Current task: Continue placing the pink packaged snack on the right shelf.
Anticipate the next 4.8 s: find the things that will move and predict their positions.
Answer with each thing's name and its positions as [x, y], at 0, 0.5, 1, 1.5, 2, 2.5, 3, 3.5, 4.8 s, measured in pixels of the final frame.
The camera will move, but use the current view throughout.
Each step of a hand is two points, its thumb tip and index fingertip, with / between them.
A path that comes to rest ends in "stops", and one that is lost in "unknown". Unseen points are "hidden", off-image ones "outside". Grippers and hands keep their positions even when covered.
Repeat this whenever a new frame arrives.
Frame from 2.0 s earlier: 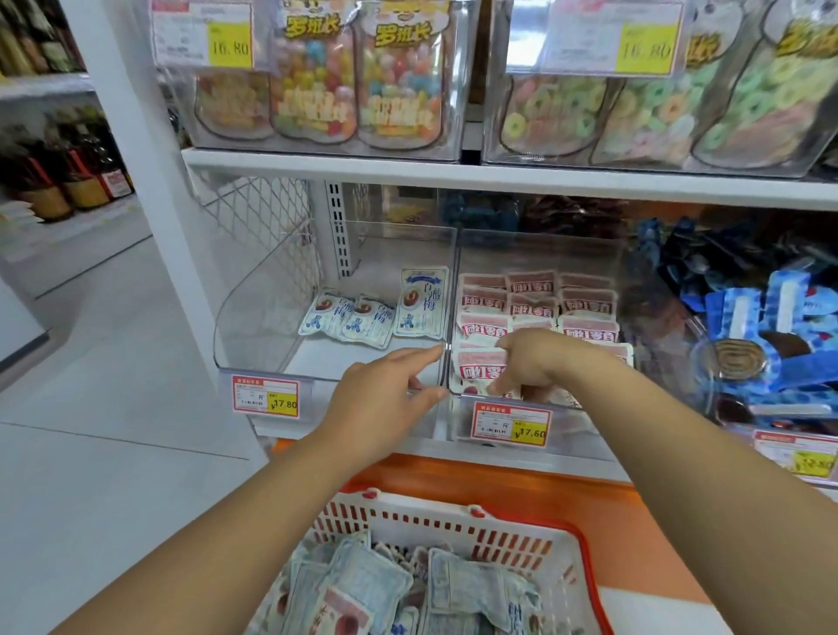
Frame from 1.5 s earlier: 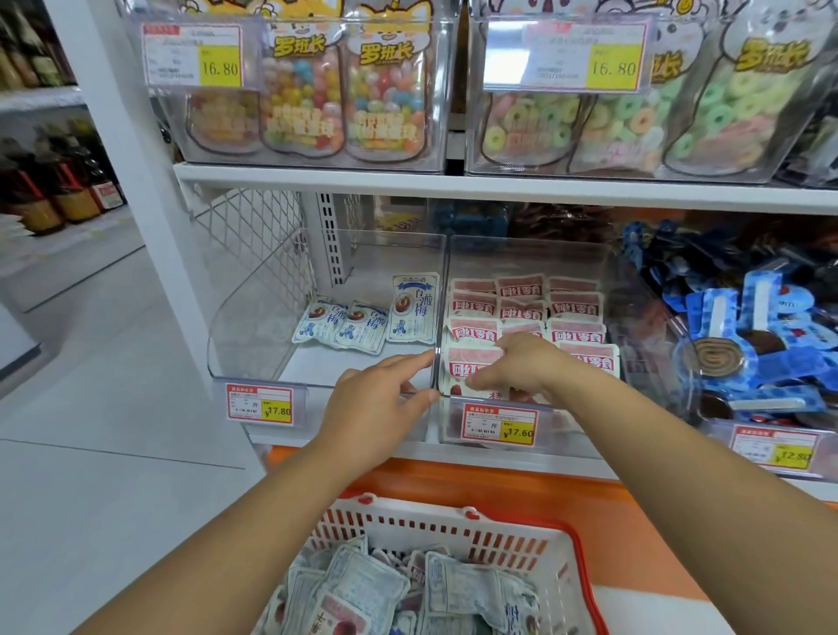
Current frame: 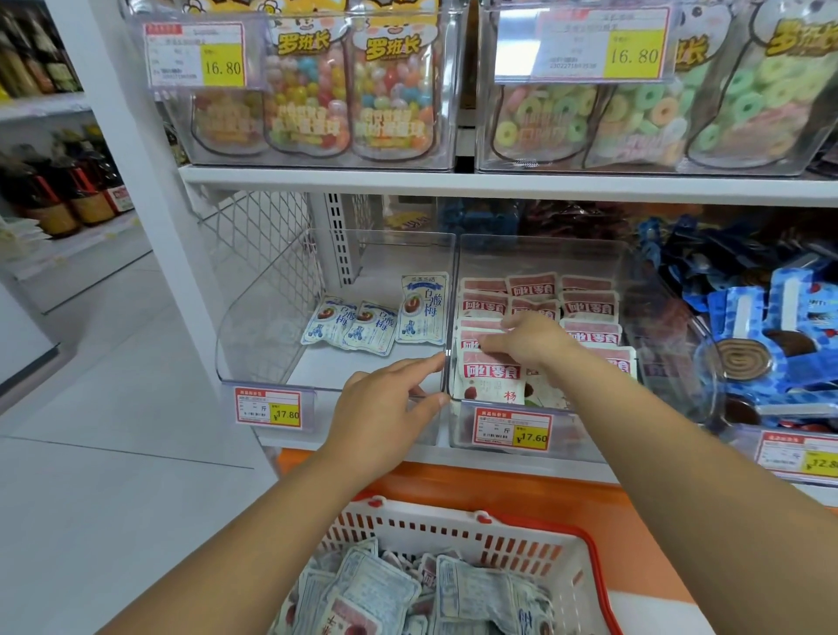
pink and white snack packet: [347, 621] [347, 621] outside outside [382, 614] [414, 573] [509, 427] [551, 388] [559, 388]
left hand: [444, 389]/[452, 345] [433, 393]/[433, 347] outside outside [372, 614]/[366, 575] [398, 587]/[406, 572] [468, 449]/[477, 410] [561, 409]/[560, 390] [579, 377]/[575, 366]
right hand: [484, 346]/[501, 330] [505, 376]/[521, 337] [422, 586]/[410, 587] [418, 620]/[399, 609] [386, 616]/[392, 628] [420, 622]/[418, 596] [527, 426]/[521, 403] [561, 398]/[580, 390] [586, 332]/[585, 321]

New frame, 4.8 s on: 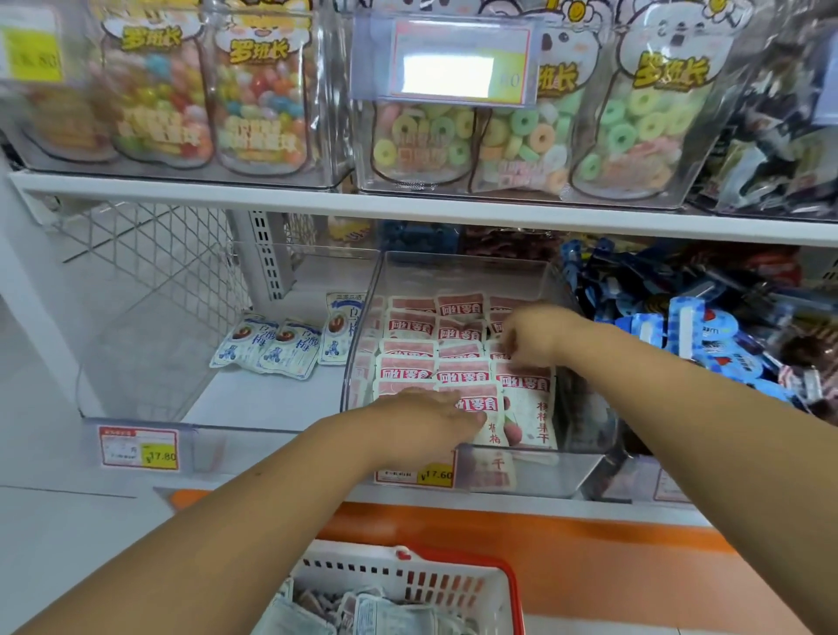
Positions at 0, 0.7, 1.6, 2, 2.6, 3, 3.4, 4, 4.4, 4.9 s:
pink and white snack packet: hidden hidden outside outside [526, 360] [532, 427] [537, 438] [522, 445] [521, 436] [521, 436]
left hand: [484, 409]/[487, 393] outside outside outside [342, 427]/[341, 373] [344, 421]/[345, 369] [342, 426]/[348, 375] [341, 429]/[346, 375] [308, 429]/[317, 387] outside
right hand: [504, 355]/[506, 343] outside outside outside [528, 355]/[540, 335] [518, 413]/[521, 389] [531, 429]/[528, 383] [442, 436]/[461, 392] [387, 383]/[399, 355] outside/[387, 615]

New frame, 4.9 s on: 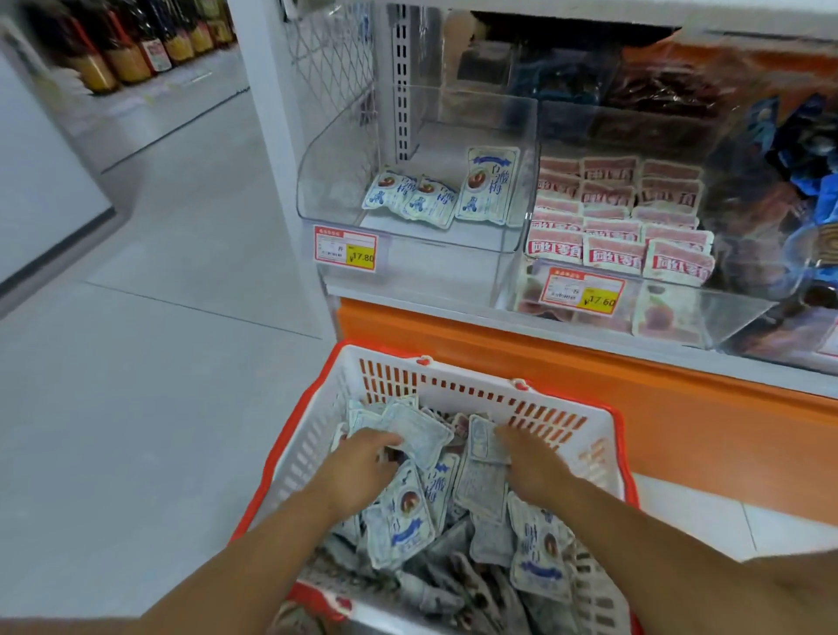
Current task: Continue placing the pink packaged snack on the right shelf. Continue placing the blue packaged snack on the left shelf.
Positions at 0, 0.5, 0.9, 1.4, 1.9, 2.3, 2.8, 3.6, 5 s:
blue and white snack packet: [487, 441] [460, 421] [447, 416] [436, 361] [328, 190] [310, 195] [313, 184] stops
blue and white snack packet: [389, 191] [389, 191] [389, 191] [389, 191] [389, 191] [389, 191] [388, 191] [401, 158] [407, 139]
blue and white snack packet: [429, 203] [429, 203] [429, 203] [429, 203] [429, 203] [429, 203] [429, 203] [429, 203] [415, 185]
left hand: [399, 459]/[404, 437] [422, 445]/[411, 423] [433, 411]/[441, 407] [419, 373]/[412, 355] [327, 189]/[328, 191] [314, 185]/[318, 194] [313, 178]/[319, 182] [313, 172]/[319, 176] [311, 178]/[315, 183]
right hand: [510, 464]/[496, 430] [455, 435]/[454, 430] [450, 425]/[438, 417] [442, 379]/[440, 371] [418, 152]/[417, 167] [402, 175]/[410, 161] [380, 217]/[398, 180] [383, 163]/[423, 141] [404, 208]/[418, 210]

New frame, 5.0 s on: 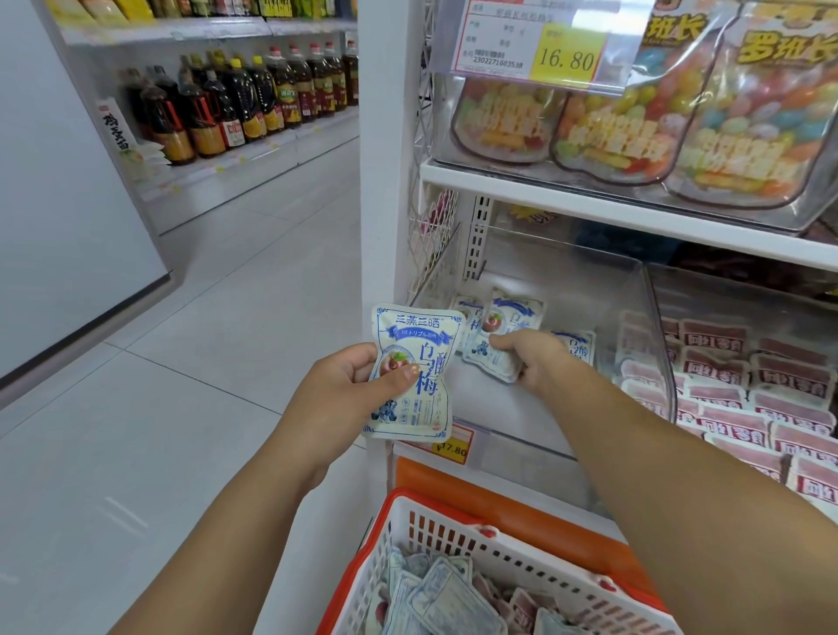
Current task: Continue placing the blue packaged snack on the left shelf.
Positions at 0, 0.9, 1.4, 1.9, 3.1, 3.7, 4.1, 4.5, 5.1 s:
blue and white snack packet: [412, 373] [412, 374] [427, 358] [468, 348] [469, 327] [471, 333] [470, 359] [469, 362] [470, 329]
blue and white snack packet: [501, 334] [471, 313] [479, 313] [481, 286] stops
blue and white snack packet: [574, 351] [574, 351] [574, 351] [574, 351] [574, 351] [574, 351] [561, 360] stops
left hand: [415, 366]/[415, 366] [416, 364]/[416, 365] [433, 348]/[435, 346] [464, 332]/[456, 334] [464, 336]/[479, 318] [459, 334]/[467, 311] [455, 349]/[456, 317] [457, 351]/[451, 322] [464, 337]/[460, 315]
right hand: [483, 350]/[494, 347] [452, 316]/[486, 290] [456, 314]/[492, 311] [501, 311]/[494, 301] [461, 314]/[500, 316] [525, 305]/[527, 324] [554, 386]/[571, 354] [483, 355]/[507, 362] [534, 332]/[540, 332]

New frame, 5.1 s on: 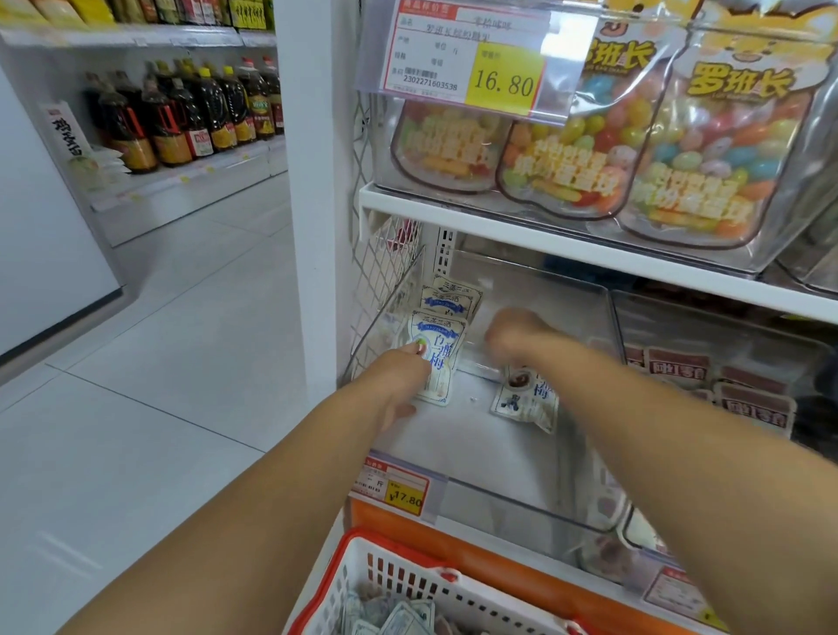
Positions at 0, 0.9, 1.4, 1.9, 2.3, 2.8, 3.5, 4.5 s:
blue and white snack packet: [433, 355] [431, 346] [432, 331] stops
blue and white snack packet: [526, 391] [426, 384] [422, 376] stops
left hand: [424, 366]/[421, 341] [421, 364]/[422, 352] [412, 403]/[425, 373] [416, 390]/[424, 356] outside/[449, 611] outside outside outside
right hand: [498, 359]/[505, 359] [415, 377]/[456, 358] [413, 375]/[439, 364] [429, 376]/[453, 367] [508, 617]/[497, 591] outside outside outside

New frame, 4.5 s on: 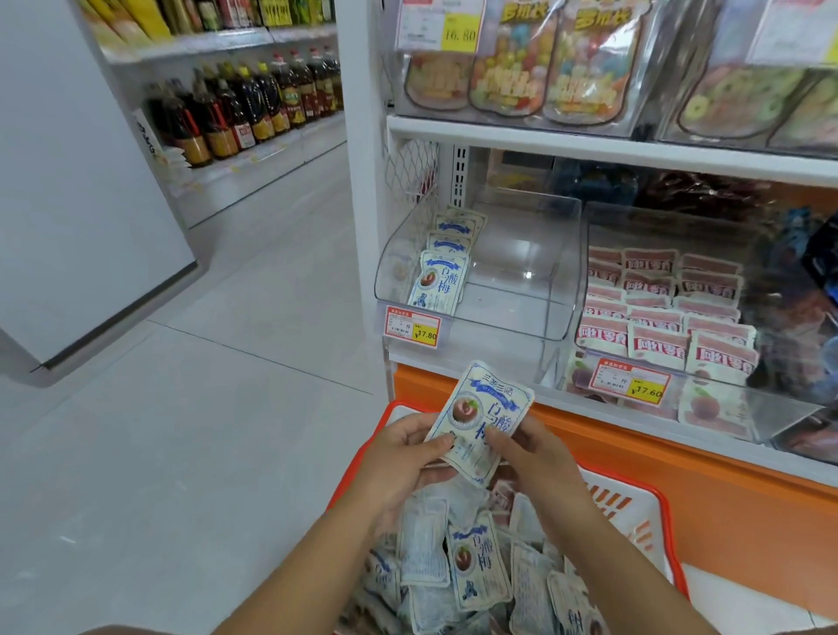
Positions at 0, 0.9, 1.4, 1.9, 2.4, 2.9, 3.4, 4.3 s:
blue and white snack packet: [479, 420] [434, 287] [430, 298] [432, 285] stops
blue and white snack packet: [454, 499] [454, 499] [454, 499] [454, 499] [444, 475] [451, 469] [476, 458] [429, 304]
left hand: [452, 438]/[457, 423] [391, 287]/[379, 273] [393, 289]/[380, 272] [429, 460]/[415, 453] [433, 491]/[427, 487] [444, 488]/[452, 478] [465, 443]/[460, 433] [387, 283]/[378, 273]
right hand: [490, 425]/[479, 416] [430, 294]/[450, 292] [424, 290]/[444, 295] [485, 421]/[478, 422] [452, 501]/[462, 484] [499, 477]/[490, 468] [483, 474]/[486, 454] [416, 304]/[436, 306]

